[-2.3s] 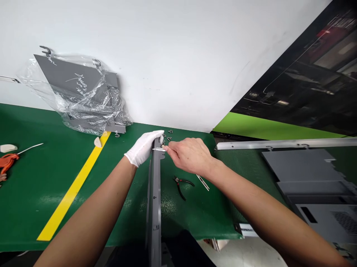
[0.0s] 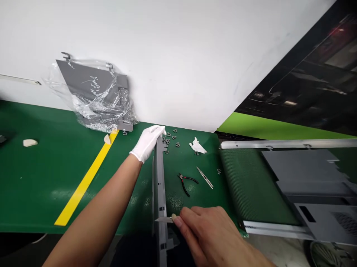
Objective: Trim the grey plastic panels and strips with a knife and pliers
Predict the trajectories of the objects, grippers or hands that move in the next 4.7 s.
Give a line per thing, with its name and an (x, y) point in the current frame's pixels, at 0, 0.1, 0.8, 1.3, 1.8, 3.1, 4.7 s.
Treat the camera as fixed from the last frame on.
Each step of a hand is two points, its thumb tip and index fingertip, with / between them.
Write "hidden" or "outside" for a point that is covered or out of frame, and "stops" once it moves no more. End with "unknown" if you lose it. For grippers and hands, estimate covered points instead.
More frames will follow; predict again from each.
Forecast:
slim utility knife: (172, 220) (170, 221) (169, 226) (170, 228) (171, 234) (209, 205) (231, 211)
left hand: (166, 127)/(166, 136) (164, 127)/(165, 136) (164, 128)/(164, 136) (164, 128)/(164, 137) (164, 129)/(164, 137) (165, 252)/(160, 195) unknown
right hand: (179, 220)/(190, 234) (176, 221)/(187, 234) (177, 232)/(182, 231) (177, 236)/(182, 231) (179, 240)/(183, 232) (211, 209)/(208, 225) (232, 195)/(222, 204)

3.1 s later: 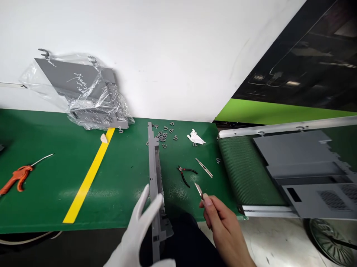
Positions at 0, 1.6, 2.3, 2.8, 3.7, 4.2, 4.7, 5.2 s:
grey plastic panel: (156, 193) hidden hidden (154, 186) (156, 176) (159, 177) stops
slim utility knife: (203, 197) (227, 199) (221, 194) (193, 167) (154, 127) stops
right hand: (205, 200)/(203, 215) (227, 184)/(219, 193) (220, 179)/(213, 188) (192, 161)/(192, 175) (154, 124)/(167, 132) (157, 125)/(170, 133) stops

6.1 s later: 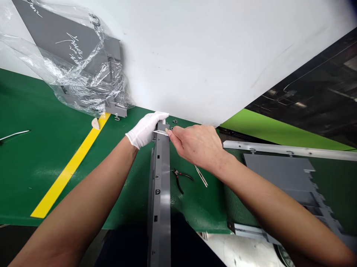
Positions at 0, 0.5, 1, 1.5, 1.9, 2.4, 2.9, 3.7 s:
grey plastic panel: (160, 194) (160, 194) (159, 195) (159, 195) (162, 207) stops
slim utility knife: (165, 133) (168, 133) (197, 163) (190, 203) (172, 253) (171, 260) outside outside
left hand: (168, 115)/(164, 125) (168, 114)/(164, 124) (172, 142)/(159, 112) (173, 159)/(148, 121) (174, 160)/(177, 127) (174, 161)/(178, 128) (175, 162)/(179, 129) (177, 162)/(181, 129)
right hand: (170, 132)/(181, 142) (171, 132)/(182, 147) (199, 160)/(199, 179) (192, 205)/(199, 224) (180, 253)/outside (180, 265)/outside outside outside

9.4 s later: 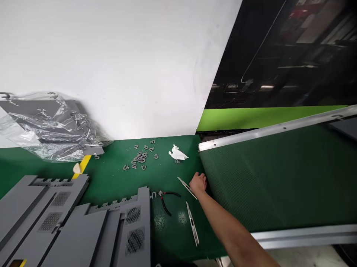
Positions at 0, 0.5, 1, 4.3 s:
right hand: (193, 181)/(195, 175) (169, 164)/(174, 162) (143, 153)/(148, 152) (178, 225)/(177, 224)

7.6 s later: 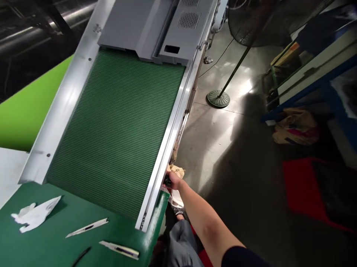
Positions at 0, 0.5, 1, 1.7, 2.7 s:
black-handled cutting pliers: (81, 257) (81, 257) (81, 257) (81, 257) outside

